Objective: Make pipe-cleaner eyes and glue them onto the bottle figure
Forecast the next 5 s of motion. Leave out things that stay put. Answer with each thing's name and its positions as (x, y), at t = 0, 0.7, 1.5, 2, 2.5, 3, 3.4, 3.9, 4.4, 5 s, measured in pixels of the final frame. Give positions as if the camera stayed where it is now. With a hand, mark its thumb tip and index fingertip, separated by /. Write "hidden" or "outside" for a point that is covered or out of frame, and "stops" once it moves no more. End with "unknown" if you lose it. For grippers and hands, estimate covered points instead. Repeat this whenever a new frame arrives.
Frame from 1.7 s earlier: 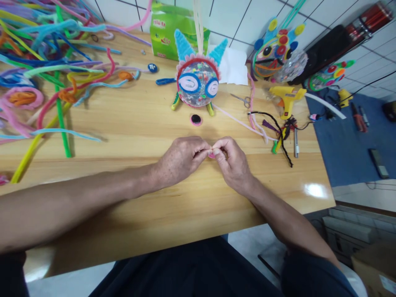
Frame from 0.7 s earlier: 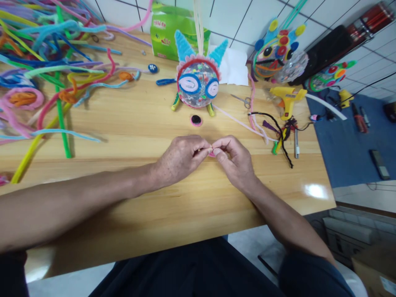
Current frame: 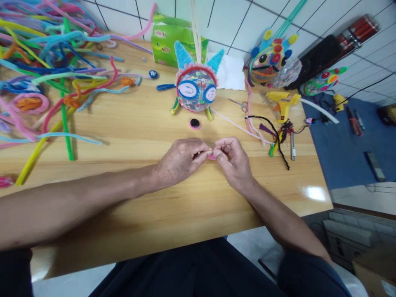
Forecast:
small pink pipe-cleaner coil: (212, 156) (212, 154) (212, 148) (211, 151) (212, 150) (210, 150) (212, 148) (204, 149) (205, 147) (205, 150)
left hand: (208, 152)/(209, 158) (208, 151)/(210, 157) (214, 148)/(209, 153) (214, 150)/(209, 155) (217, 151)/(212, 154) (213, 150)/(206, 152) (212, 148)/(207, 152) (197, 125)/(196, 126) (199, 170)/(208, 151) (200, 169)/(206, 149)
right hand: (215, 151)/(216, 147) (217, 150)/(217, 149) (215, 148)/(216, 155) (214, 150)/(215, 157) (215, 149)/(216, 155) (213, 148)/(216, 155) (214, 147)/(215, 145) (215, 147)/(212, 148) (208, 153)/(205, 149) (211, 149)/(204, 146)

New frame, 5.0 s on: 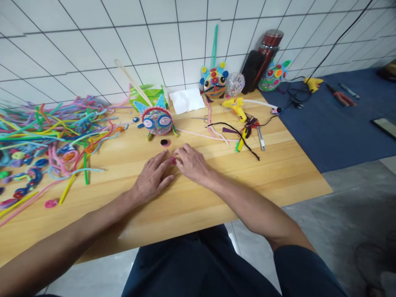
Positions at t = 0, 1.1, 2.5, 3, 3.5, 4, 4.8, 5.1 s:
black pipe cleaner: (238, 132) (198, 140) (364, 118) (220, 140) (184, 147) (168, 150) (172, 139) (176, 144)
left hand: (172, 175)/(174, 159) (158, 165)/(163, 165) (165, 174)/(171, 174) (165, 164)/(174, 164) (159, 163)/(162, 169) (149, 149)/(153, 152) (167, 177)/(180, 165) (170, 182)/(182, 165)
right hand: (179, 159)/(175, 157) (196, 141)/(195, 144) outside/(388, 94) (214, 140)/(215, 142) (172, 150)/(173, 149) (155, 148)/(155, 151) (151, 117)/(171, 125) (157, 106)/(171, 122)

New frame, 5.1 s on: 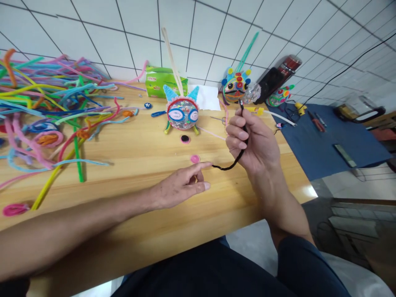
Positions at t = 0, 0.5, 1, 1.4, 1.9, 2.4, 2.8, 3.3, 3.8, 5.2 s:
black pipe cleaner: (244, 147) (239, 152) (227, 144) (226, 145) (224, 145) (241, 161) (242, 154) (226, 149) (223, 144) (241, 174)
left hand: (208, 184)/(213, 166) (205, 175)/(207, 163) (208, 178)/(213, 185) (209, 184)/(211, 185) (207, 184)/(206, 187) (208, 173)/(204, 182) (196, 161)/(189, 169) (197, 159)/(189, 169) (193, 151)/(191, 155) (197, 148)/(190, 154)
right hand: (243, 102)/(235, 122) (253, 102)/(248, 116) (251, 98)/(239, 103) (246, 96)/(240, 106) (245, 100)/(245, 106) (236, 140)/(236, 130) (295, 107)/(295, 113) (236, 158)/(237, 157) (210, 144)/(210, 148) (198, 146)/(200, 151)

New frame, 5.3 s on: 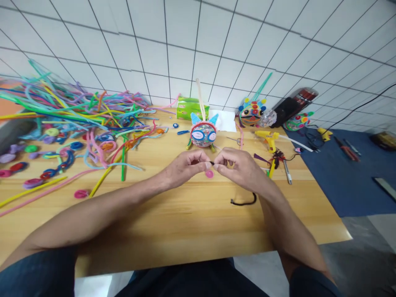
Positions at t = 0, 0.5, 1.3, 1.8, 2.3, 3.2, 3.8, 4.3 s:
black pipe cleaner: (254, 194) (263, 201) (221, 188) (227, 182) (220, 189) (228, 184) (252, 196) (227, 183)
left hand: (215, 165)/(208, 170) (212, 167)/(207, 171) (216, 149)/(209, 156) (220, 153)/(215, 155) (222, 154)/(210, 156) (221, 157)/(214, 158) (211, 162)/(208, 165) (219, 152)/(210, 155)
right hand: (216, 165)/(217, 169) (219, 167)/(218, 173) (214, 154)/(215, 160) (215, 157)/(220, 162) (213, 156)/(217, 161) (217, 158)/(218, 161) (217, 163)/(219, 168) (215, 156)/(217, 159)

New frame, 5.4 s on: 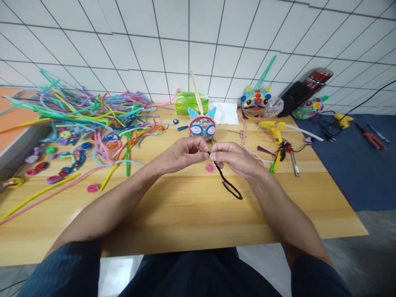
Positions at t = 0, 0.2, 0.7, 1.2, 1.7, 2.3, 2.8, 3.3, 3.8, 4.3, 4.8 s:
black pipe cleaner: (225, 180) (227, 180) (230, 177) (219, 180) (233, 188) (239, 188) (233, 183) (222, 181) (230, 181) stops
left hand: (212, 158)/(205, 157) (212, 157)/(204, 156) (213, 147)/(207, 149) (210, 142)/(203, 147) (214, 150)/(205, 151) (212, 149)/(205, 150) (213, 150)/(207, 150) (210, 142)/(203, 147) (212, 147)/(204, 148) stops
right hand: (209, 158)/(213, 161) (209, 158)/(213, 161) (208, 150)/(214, 153) (205, 148)/(210, 152) (207, 151)/(213, 155) (208, 150)/(214, 154) (207, 149)/(212, 154) (205, 147)/(209, 151) (206, 148)/(210, 152) (207, 151)/(214, 155) (208, 148)/(210, 153)

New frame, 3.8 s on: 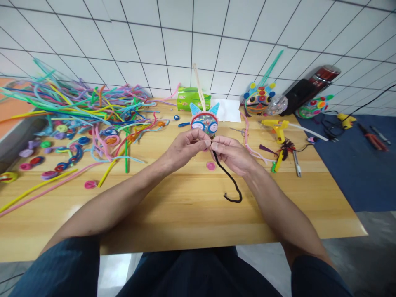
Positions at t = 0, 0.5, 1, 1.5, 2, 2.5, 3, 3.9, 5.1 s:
black pipe cleaner: (233, 180) (237, 181) (235, 178) (214, 181) (223, 179) (239, 172) (229, 170) (232, 174) (223, 167)

